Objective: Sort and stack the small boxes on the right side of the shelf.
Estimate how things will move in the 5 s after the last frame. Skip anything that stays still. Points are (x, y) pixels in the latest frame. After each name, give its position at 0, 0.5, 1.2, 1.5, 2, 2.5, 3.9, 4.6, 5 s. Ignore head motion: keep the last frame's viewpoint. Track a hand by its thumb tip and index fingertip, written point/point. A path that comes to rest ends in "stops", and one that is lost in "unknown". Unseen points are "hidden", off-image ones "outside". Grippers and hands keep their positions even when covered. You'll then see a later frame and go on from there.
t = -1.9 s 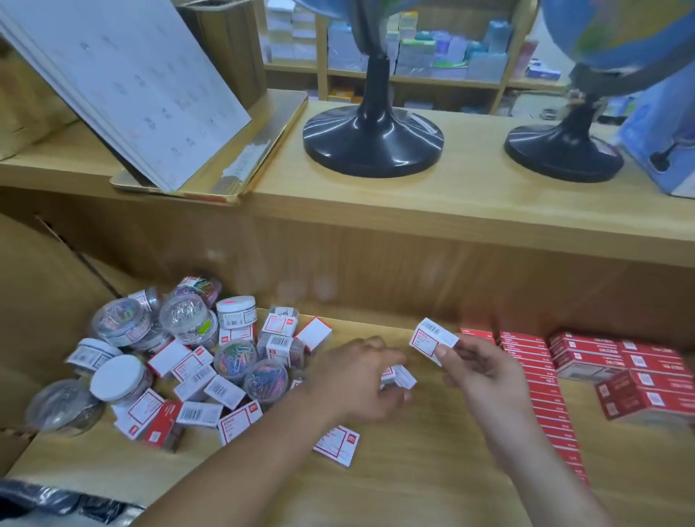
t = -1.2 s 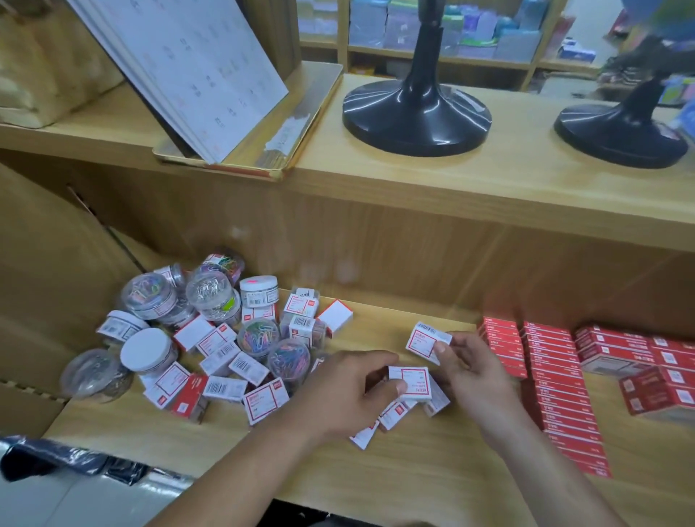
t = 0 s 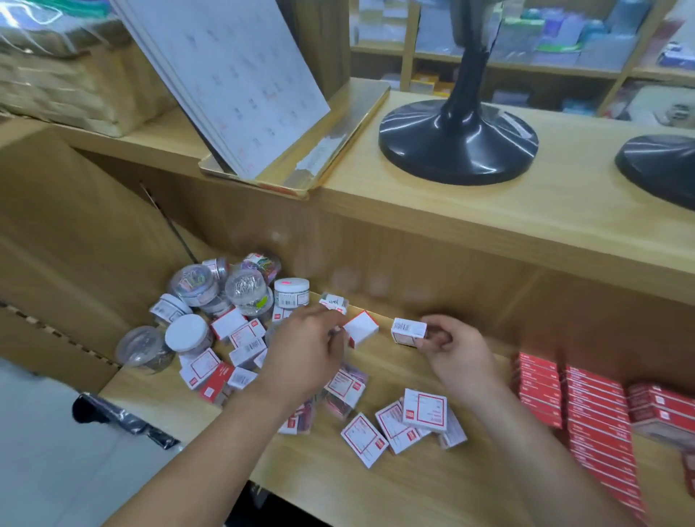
small white and red box: (425, 410) (425, 410) (413, 398) (408, 383) (411, 359) (408, 345) (398, 335) stops
small white and red box: (453, 431) (453, 431) (453, 431) (453, 431) (453, 431) (453, 431) (451, 421) (438, 392) (387, 362)
left hand: (337, 333)/(345, 330) (339, 338)/(341, 329) (417, 410)/(408, 391) (398, 382)/(401, 368) (377, 377)/(389, 375) (336, 358)/(343, 351) (426, 429)/(391, 414) (385, 374)/(392, 369) (370, 363)/(388, 345)
right hand: (418, 340)/(416, 326) (397, 327)/(416, 339) (450, 394)/(437, 403) (422, 393)/(428, 370) (420, 356)/(412, 351) (401, 356)/(419, 348) (456, 431)/(448, 427) (456, 399)/(451, 384) (400, 377)/(400, 358)

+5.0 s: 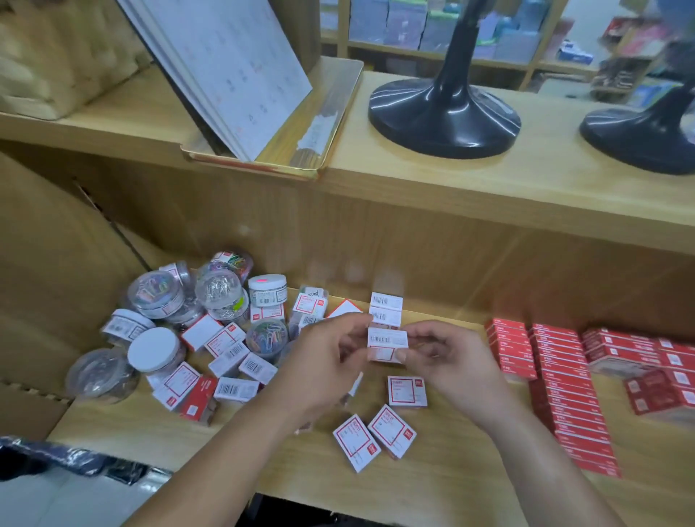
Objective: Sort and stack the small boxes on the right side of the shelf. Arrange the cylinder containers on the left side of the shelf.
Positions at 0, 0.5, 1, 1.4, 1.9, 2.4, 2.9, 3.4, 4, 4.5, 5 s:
jar with plain white lid: (156, 352) (156, 352) (156, 352) (156, 352) (156, 352) (156, 352) (156, 352) (187, 353) (215, 350) (237, 321) (326, 303)
wide clear tub of metal pins: (101, 375) (101, 375) (101, 375) (101, 375) (101, 375) (103, 363) (157, 362) (151, 358) (152, 344) (168, 373) (188, 374)
jar with white barcode label: (127, 327) (127, 327) (127, 327) (127, 327) (127, 327) (127, 327) (127, 327) (127, 327) (131, 329) (144, 351) (156, 356)
small red box: (199, 399) (199, 399) (199, 399) (199, 399) (196, 391) (197, 393) (222, 396) (224, 407) (226, 420) stops
left hand: (367, 348)/(386, 327) (333, 363)/(338, 346) (348, 376)/(354, 365) (215, 390)/(191, 347) (208, 406)/(193, 365) (177, 415)/(135, 368) (202, 422)/(189, 373) (126, 394)/(124, 334) (174, 370)/(119, 284) (186, 400)/(140, 316) (186, 409)/(164, 336)
right hand: (399, 357)/(397, 338) (387, 347)/(385, 341) (401, 373)/(408, 356) (254, 407)/(259, 344) (271, 395)/(302, 366) (245, 439)/(240, 380) (314, 432)/(312, 376) (156, 416)/(176, 330) (210, 383)/(215, 333) (223, 346)/(238, 305) (317, 315)/(337, 293)

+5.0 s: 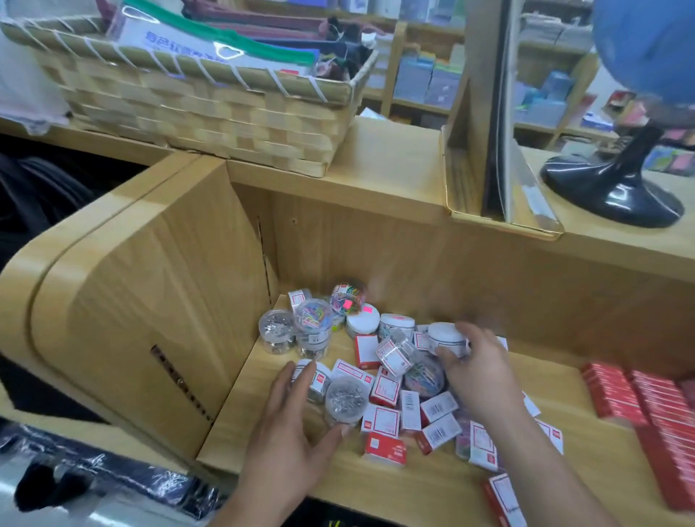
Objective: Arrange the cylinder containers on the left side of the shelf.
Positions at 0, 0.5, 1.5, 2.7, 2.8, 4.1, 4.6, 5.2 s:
wide clear tub of metal pins: (346, 400) (351, 400) (355, 413) stops
paper clip tub with pink sticker: (346, 300) (346, 300) hidden hidden hidden (289, 308) (283, 306) (283, 306)
colored paper clip tub with white sticker: (313, 319) (313, 319) (322, 331) (355, 301) (356, 302) (364, 299) (354, 301) (340, 303)
small clear tub of silver clips: (277, 329) (277, 329) (277, 329) (277, 329) (277, 329) (277, 329) (277, 329) (281, 363)
left hand: (349, 434)/(316, 362) (345, 429)/(313, 349) (297, 352)/(300, 323) (318, 316)/(324, 295) (318, 317)/(317, 313) (263, 382)/(264, 348) (264, 369)/(272, 344) (287, 352)/(284, 332)
right hand: (441, 350)/(455, 330) (335, 425)/(338, 384) (326, 355)/(315, 310) (358, 332)/(362, 303) (359, 329)/(361, 306) (280, 322)/(294, 299) (334, 284)/(339, 276) (344, 326)/(342, 295)

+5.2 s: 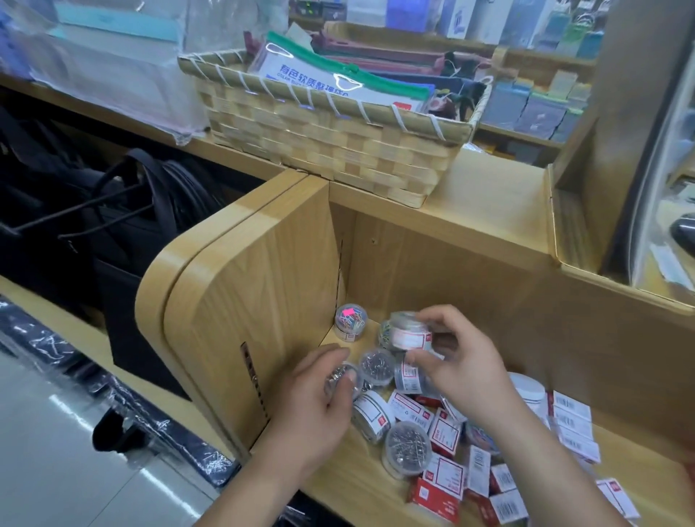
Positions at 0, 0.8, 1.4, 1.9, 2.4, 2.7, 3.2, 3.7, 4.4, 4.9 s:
colored paper clip tub with white sticker: (409, 332) (370, 361) (389, 354) (372, 362) (380, 370) (372, 369) (369, 368) (360, 306) (362, 309) (405, 310)
left hand: (350, 371)/(349, 350) (371, 386)/(362, 341) (351, 373)/(355, 353) (352, 366)/(365, 353) (356, 375)/(355, 352) (354, 379)/(355, 358) (353, 382)/(363, 372) (317, 397)/(331, 376) (320, 393)/(332, 372) (375, 341)/(369, 323)
right hand: (411, 356)/(415, 326) (364, 388)/(375, 350) (376, 379)/(394, 341) (388, 375)/(393, 344) (398, 361)/(382, 342) (397, 364)/(397, 352) (363, 411)/(374, 356) (344, 321)/(368, 308) (341, 327)/(373, 309) (383, 330)/(412, 314)

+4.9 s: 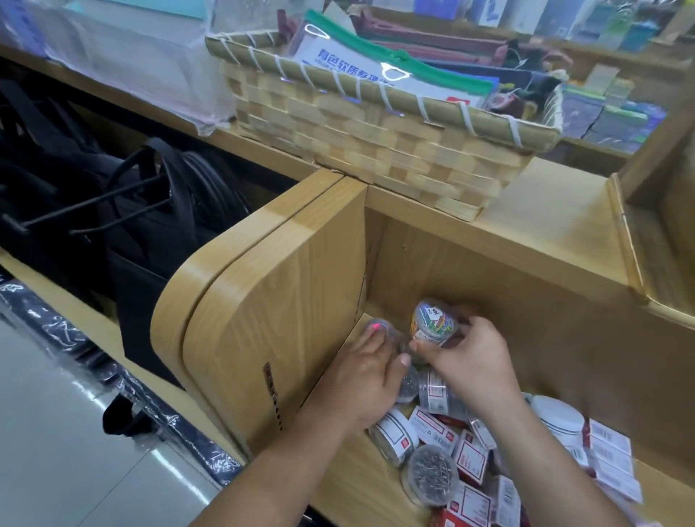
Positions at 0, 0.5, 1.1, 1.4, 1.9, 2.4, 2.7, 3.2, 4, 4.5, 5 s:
paper clip tub with pink sticker: (379, 332) (385, 334) (392, 355) (402, 349) (396, 360) (389, 386) (391, 390) (394, 400) (380, 342) (367, 335) (372, 336)
colored paper clip tub with white sticker: (433, 323) (438, 328) (459, 341) (468, 342) (437, 340) (438, 349) (440, 359) (430, 379) (405, 320) (371, 315) (375, 314)
left hand: (400, 355)/(391, 333) (393, 345)/(387, 349) (405, 364)/(389, 344) (400, 365)/(411, 329) (406, 389)/(373, 319) (414, 405)/(393, 332) (422, 412)/(390, 331) (418, 422)/(393, 336) (359, 420)/(352, 377) (344, 434)/(347, 396) (348, 448)/(354, 409)
right hand: (410, 345)/(440, 327) (416, 356)/(445, 333) (429, 367)/(468, 332) (439, 364)/(480, 335) (423, 369)/(440, 333) (420, 389)/(445, 335) (423, 400)/(446, 347) (416, 427)/(440, 365) (379, 352)/(402, 309) (356, 341)/(382, 301) (438, 405)/(438, 401)

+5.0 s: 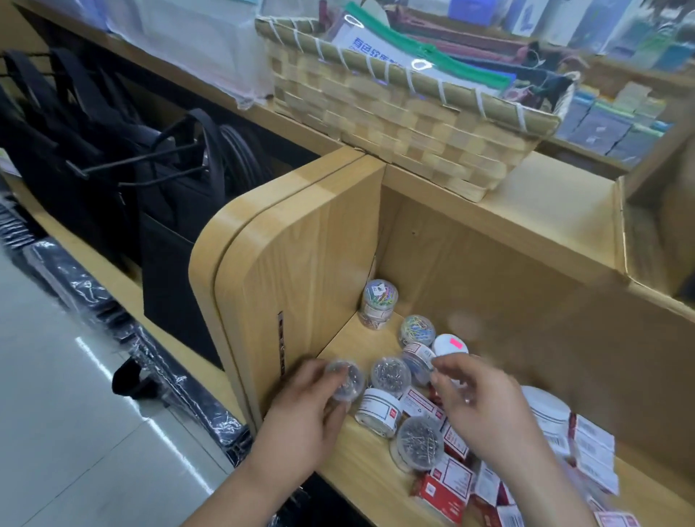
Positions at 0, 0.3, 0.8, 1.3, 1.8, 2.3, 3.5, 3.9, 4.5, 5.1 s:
paper clip tub with blue sticker: (419, 362) (419, 362) (427, 343) (382, 333) (361, 330) (357, 335) (357, 335) (357, 335) (357, 335) hidden
paper clip tub with yellow sticker: (417, 331) (417, 331) (417, 331) (417, 331) (417, 331) (410, 329) (363, 317) stops
small clear tub of silver clips: (344, 380) hidden hidden hidden hidden hidden (340, 395) (400, 373) (452, 347) (406, 323)
small clear tub of silver clips: (390, 376) (390, 376) (390, 376) (390, 376) (390, 376) (390, 376) (390, 376) (392, 374) (396, 372) (372, 356)
left hand: (343, 410)/(353, 374) (373, 398)/(375, 369) (438, 365)/(429, 338) (360, 319)/(378, 341) (355, 356)/(356, 343) (356, 361)/(352, 342) (344, 417)/(328, 367) (390, 400)/(389, 343) (416, 388)/(393, 360) (389, 377)/(372, 333)
right hand: (431, 378)/(432, 374) (449, 415)/(453, 401) (489, 391)/(491, 381) (376, 362)/(388, 323) (352, 346)/(363, 333) (399, 339)/(410, 332) (417, 350)/(418, 336) (382, 404)/(404, 357) (433, 361)/(461, 330) (393, 334)/(415, 318)

